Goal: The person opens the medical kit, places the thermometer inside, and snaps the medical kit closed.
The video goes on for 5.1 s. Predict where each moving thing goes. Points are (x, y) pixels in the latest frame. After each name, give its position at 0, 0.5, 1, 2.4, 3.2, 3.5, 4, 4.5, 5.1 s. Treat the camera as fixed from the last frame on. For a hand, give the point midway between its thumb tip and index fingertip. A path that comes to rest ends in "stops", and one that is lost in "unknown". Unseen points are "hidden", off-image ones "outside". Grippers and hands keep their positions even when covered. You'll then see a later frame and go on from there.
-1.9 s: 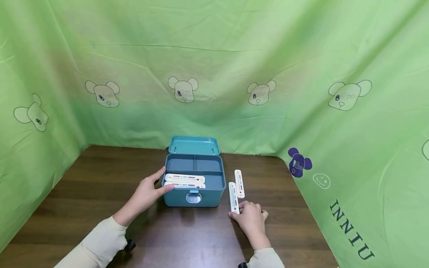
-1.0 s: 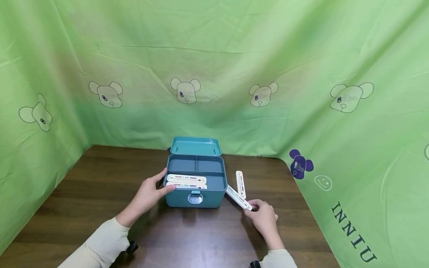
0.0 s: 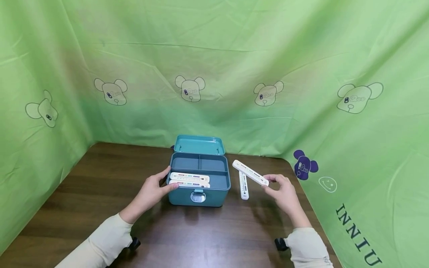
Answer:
white thermometer case: (251, 173) (240, 170) (224, 174) (199, 178) (192, 179) stops
right hand: (274, 182) (266, 174) (251, 173) (225, 175) (216, 179) (216, 181) (216, 183) (217, 182) (234, 170)

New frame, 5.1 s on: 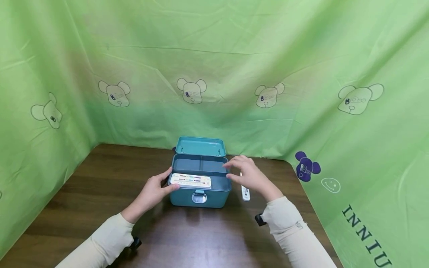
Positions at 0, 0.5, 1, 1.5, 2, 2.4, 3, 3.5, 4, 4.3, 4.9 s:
white thermometer case: (245, 191) (245, 191) (245, 186) (246, 185) (246, 185) (246, 185) (250, 177) (252, 171) (245, 174) (239, 177) (231, 178)
right hand: (236, 171) (251, 176) (258, 182) (257, 192) (257, 198) (263, 196) (269, 187) (274, 181) (270, 181) (264, 180) (256, 179)

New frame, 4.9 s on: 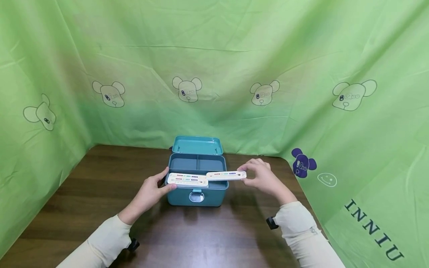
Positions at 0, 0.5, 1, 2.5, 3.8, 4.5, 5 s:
white thermometer case: (227, 176) (221, 174) (214, 173) (191, 176) stops
left hand: (184, 176) (184, 175) (184, 176) (184, 175) (179, 165) (184, 152) (184, 151)
right hand: (251, 176) (246, 174) (239, 171) (218, 178) (230, 159) (233, 153) (233, 153)

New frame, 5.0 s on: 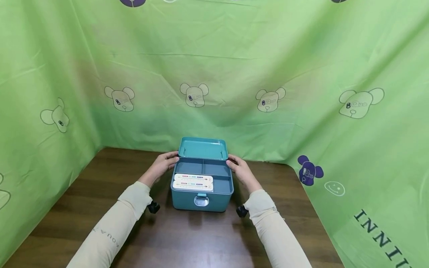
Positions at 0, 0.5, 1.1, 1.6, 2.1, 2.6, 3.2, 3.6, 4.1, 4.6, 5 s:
teal medical kit box: (202, 185) (202, 184) (202, 184) (202, 184) (204, 184) (204, 184) (204, 183) (204, 184) (205, 178) stops
left hand: (190, 154) (190, 153) (190, 152) (190, 151) (189, 150) (188, 155) (189, 166) (188, 173) stops
right hand: (238, 158) (239, 156) (240, 155) (243, 154) (248, 154) (246, 159) (244, 171) (244, 177) stops

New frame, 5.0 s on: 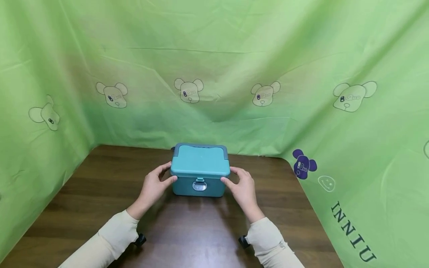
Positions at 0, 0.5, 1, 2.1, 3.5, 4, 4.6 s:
right hand: (237, 173) (234, 179) (214, 189) (210, 186) (211, 179) stops

